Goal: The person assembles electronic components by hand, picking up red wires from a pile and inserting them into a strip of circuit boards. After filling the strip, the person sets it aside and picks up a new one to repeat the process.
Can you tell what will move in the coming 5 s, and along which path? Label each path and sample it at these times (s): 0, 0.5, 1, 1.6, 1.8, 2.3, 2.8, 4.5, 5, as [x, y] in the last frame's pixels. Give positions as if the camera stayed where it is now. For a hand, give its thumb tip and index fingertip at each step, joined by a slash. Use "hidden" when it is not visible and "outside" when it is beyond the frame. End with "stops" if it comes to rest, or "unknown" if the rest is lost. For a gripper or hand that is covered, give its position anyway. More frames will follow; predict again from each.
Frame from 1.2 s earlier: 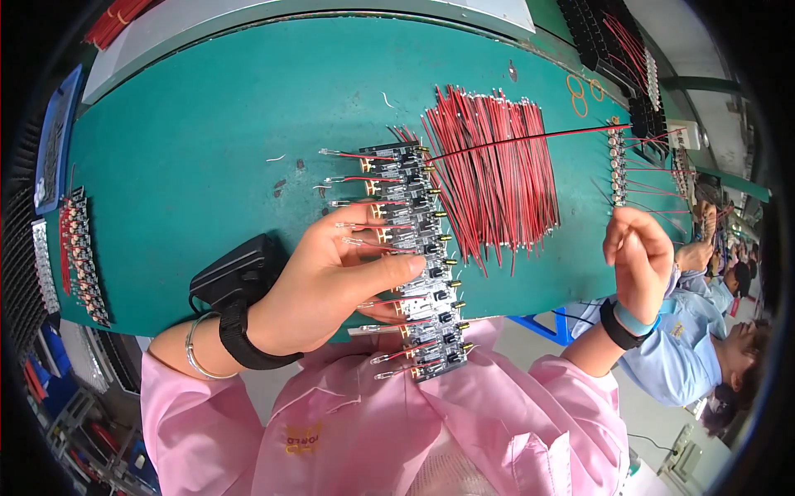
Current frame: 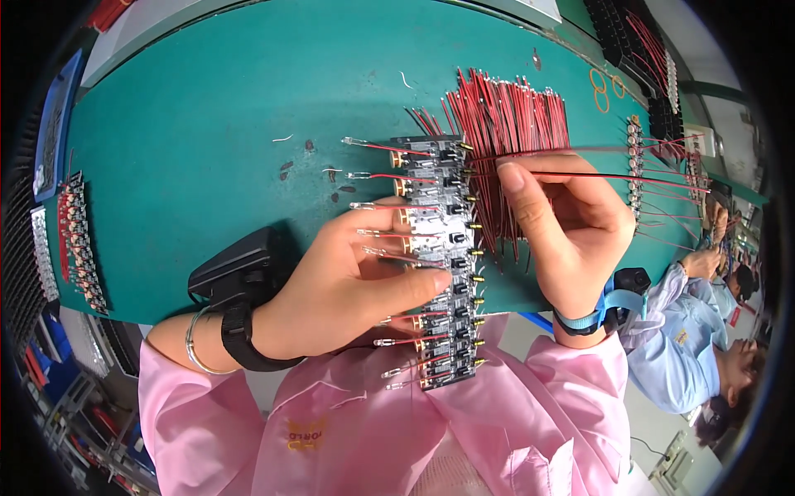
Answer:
strip of circuit boards: [441, 260] [438, 256] [439, 254] [440, 251] [439, 251] [441, 249] [442, 251] [397, 250] [395, 249]
red and black wire: [599, 176] [594, 166] [584, 184] [584, 210] [588, 239] [588, 216] [587, 212] [471, 91] [469, 93]
left hand: [447, 279]/[449, 232] [447, 281]/[451, 239] [447, 280]/[452, 235] [444, 277]/[447, 230] [444, 274]/[447, 228] [445, 276]/[450, 233] [444, 280]/[449, 238] [385, 256]/[384, 202] [382, 254]/[378, 198]
right hand: [507, 178]/[509, 162] [493, 187]/[499, 172] [490, 189]/[500, 181] [489, 192]/[505, 188] [488, 193]/[506, 193] [483, 185]/[496, 184] [483, 189]/[498, 189] [529, 187]/[539, 182] [528, 185]/[538, 183]

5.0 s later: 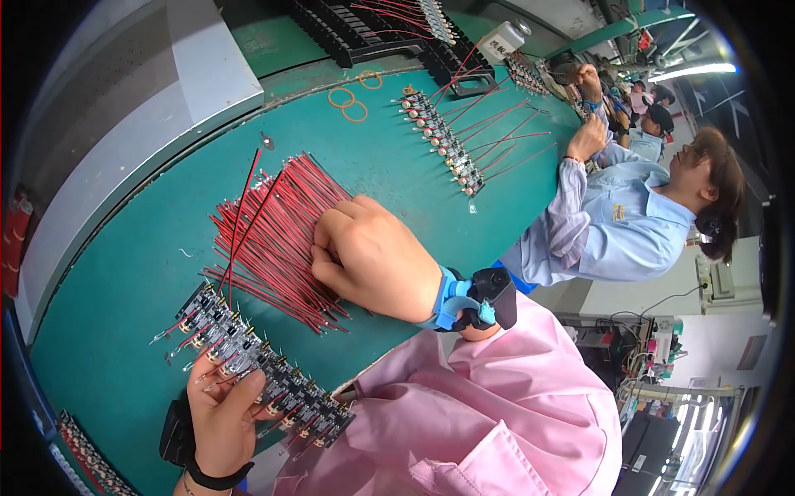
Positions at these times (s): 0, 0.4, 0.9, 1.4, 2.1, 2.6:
red and black wire: [237, 221] [237, 222] [252, 216] [271, 209] [271, 214] [270, 218]
red and black wire: hidden hidden hidden [301, 260] [306, 285] [321, 289]
left hand: [253, 376]/[232, 339] [254, 375]/[235, 339] [267, 371]/[252, 336] [268, 370]/[255, 332] stops
right hand: [325, 250]/[331, 242] [327, 252]/[328, 235] [360, 258]/[340, 232] [358, 289]/[355, 282] [353, 298]/[351, 296] [365, 288]/[364, 284]

